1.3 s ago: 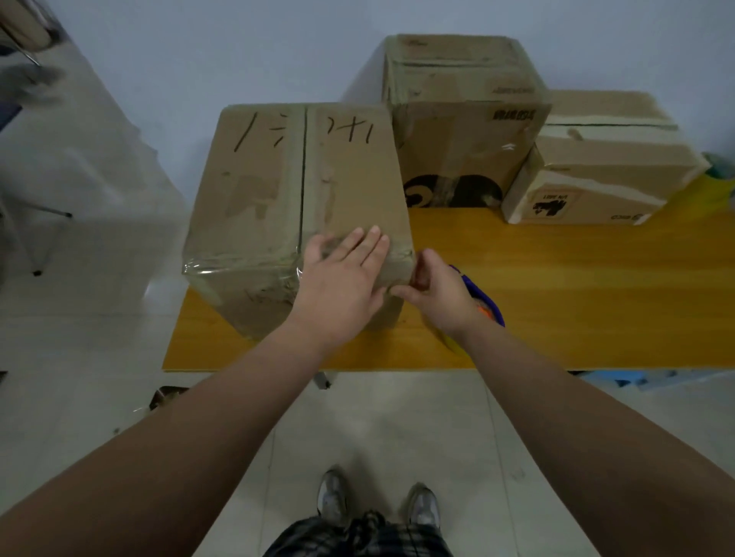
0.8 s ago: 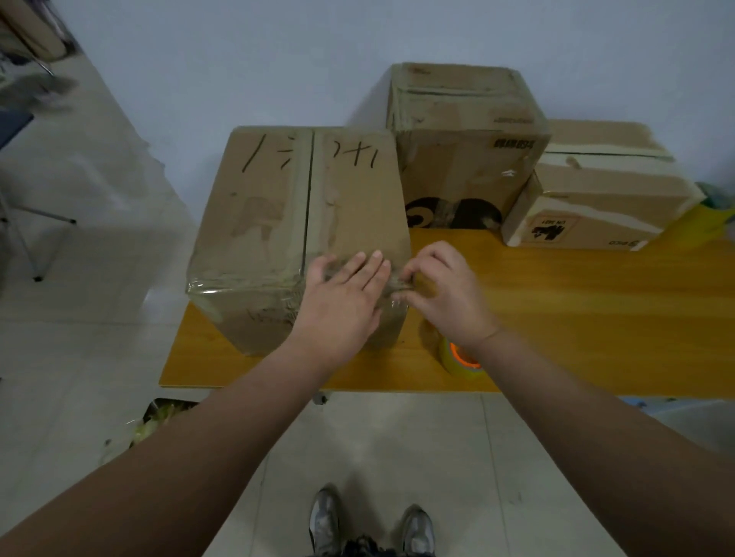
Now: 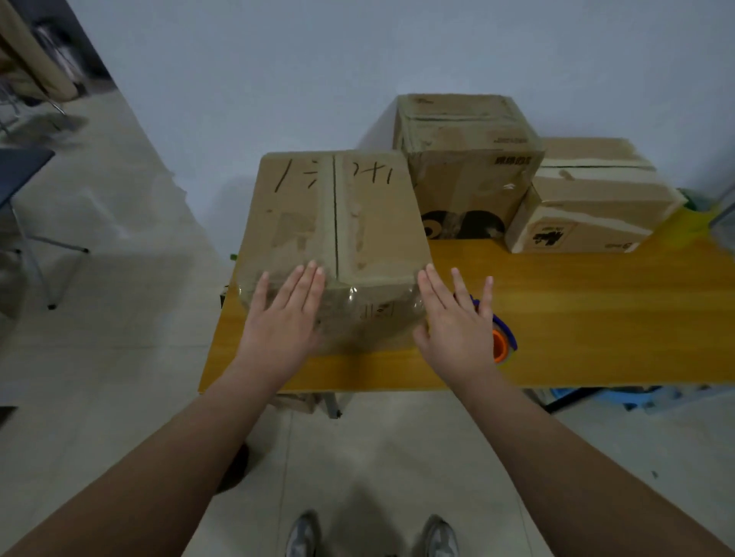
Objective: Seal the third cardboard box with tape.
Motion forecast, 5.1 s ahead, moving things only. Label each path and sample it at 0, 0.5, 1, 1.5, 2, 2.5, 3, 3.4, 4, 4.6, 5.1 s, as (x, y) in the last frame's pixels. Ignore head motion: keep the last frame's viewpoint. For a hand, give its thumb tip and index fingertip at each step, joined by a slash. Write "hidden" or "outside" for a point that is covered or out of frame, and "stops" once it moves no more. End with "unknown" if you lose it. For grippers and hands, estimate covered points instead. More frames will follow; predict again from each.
cardboard box with black handwriting: (335, 247) (335, 247) (335, 247) (335, 247) (335, 247) (335, 247) (335, 247) (334, 243) (276, 256) (286, 207) (312, 165)
left hand: (328, 316)/(319, 262) (236, 284)/(257, 254) (268, 293)/(276, 273) (274, 299)/(273, 267) (372, 268)/(378, 236) (378, 292)/(375, 238) (427, 278)/(426, 236) (321, 290)/(313, 237) (272, 361)/(301, 298) (356, 236)/(361, 196) (381, 177)/(382, 145)
right hand: (421, 318)/(423, 267) (310, 300)/(322, 250) (285, 290)/(302, 270) (291, 306)/(304, 263) (386, 267)/(379, 250) (406, 273)/(409, 239) (428, 246)/(427, 241) (428, 242)/(423, 240) (377, 237)/(393, 246) (368, 200)/(386, 187) (401, 166)/(402, 164)

